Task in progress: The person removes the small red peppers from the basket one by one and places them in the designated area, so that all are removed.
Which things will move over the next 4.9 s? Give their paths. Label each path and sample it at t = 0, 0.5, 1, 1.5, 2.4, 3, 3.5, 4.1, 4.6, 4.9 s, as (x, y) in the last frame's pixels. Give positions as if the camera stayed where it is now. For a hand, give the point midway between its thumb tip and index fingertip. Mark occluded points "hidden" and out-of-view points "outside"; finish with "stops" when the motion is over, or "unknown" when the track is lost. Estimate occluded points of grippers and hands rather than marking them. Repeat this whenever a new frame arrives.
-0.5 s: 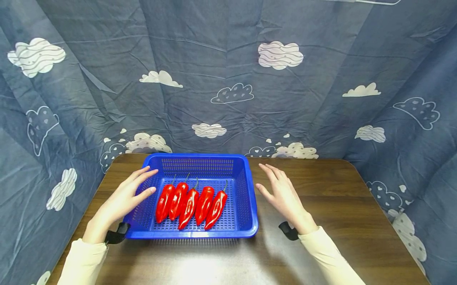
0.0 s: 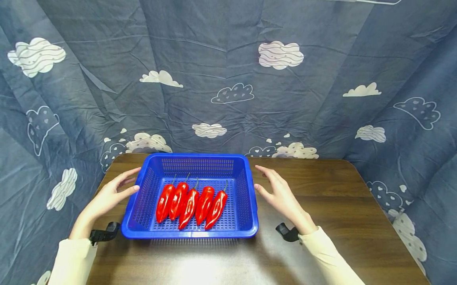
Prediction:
left hand: (147, 177) (145, 179) (153, 180) stops
right hand: (262, 175) (254, 177) (246, 181) (238, 183) (230, 186) (226, 189) (222, 192) (219, 195) stops

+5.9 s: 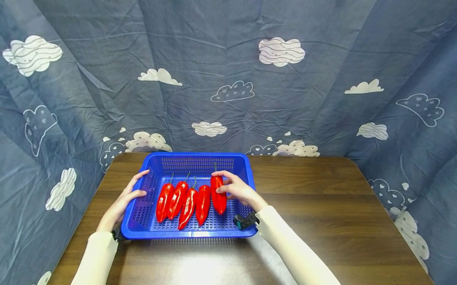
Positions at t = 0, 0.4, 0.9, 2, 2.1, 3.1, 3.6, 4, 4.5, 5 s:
small red pepper: (218, 195) (222, 191) (230, 190) (252, 187) (254, 187) (268, 187) (269, 189) (274, 190) (275, 193) (273, 195)
right hand: (222, 183) (226, 179) (234, 175) (257, 173) (259, 173) (272, 174) (274, 175) (278, 177) (280, 180) (278, 182)

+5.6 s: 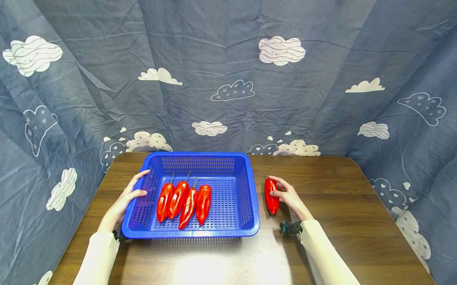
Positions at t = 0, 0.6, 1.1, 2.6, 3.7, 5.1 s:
right hand: (276, 184) (274, 183) (274, 184) (275, 174) (254, 174) (230, 173)

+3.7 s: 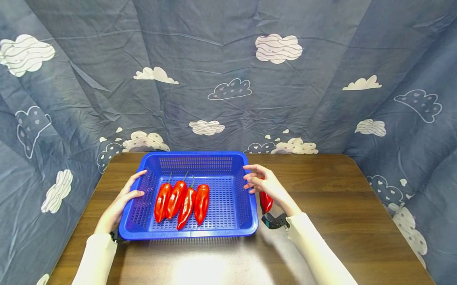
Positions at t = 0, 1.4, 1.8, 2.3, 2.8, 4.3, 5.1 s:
right hand: (252, 173) (228, 172) (222, 175) (217, 179) (213, 182) (208, 189) (210, 182)

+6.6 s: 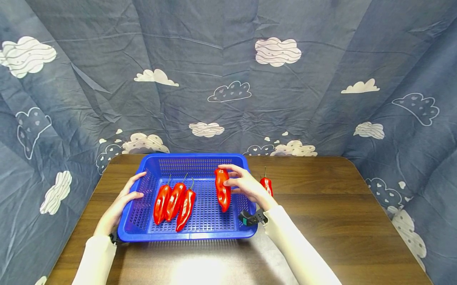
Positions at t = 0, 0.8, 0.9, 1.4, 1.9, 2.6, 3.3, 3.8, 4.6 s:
small red pepper: (223, 190) (241, 187) (243, 187) (252, 187) (261, 188) (275, 190) (283, 194) (282, 195) (279, 197)
right hand: (229, 174) (247, 172) (249, 171) (259, 172) (266, 173) (281, 176) (289, 181) (288, 182) (285, 185)

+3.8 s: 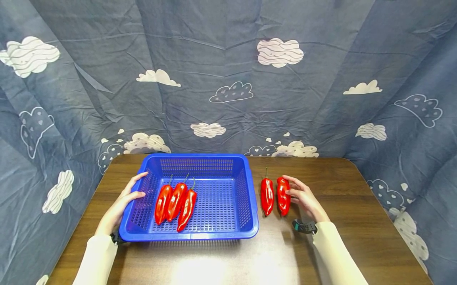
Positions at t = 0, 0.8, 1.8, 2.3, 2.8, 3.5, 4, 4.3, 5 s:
right hand: (289, 183) (287, 185) (291, 181) (286, 176) (275, 174) (262, 172) (253, 173) (245, 175) (234, 176)

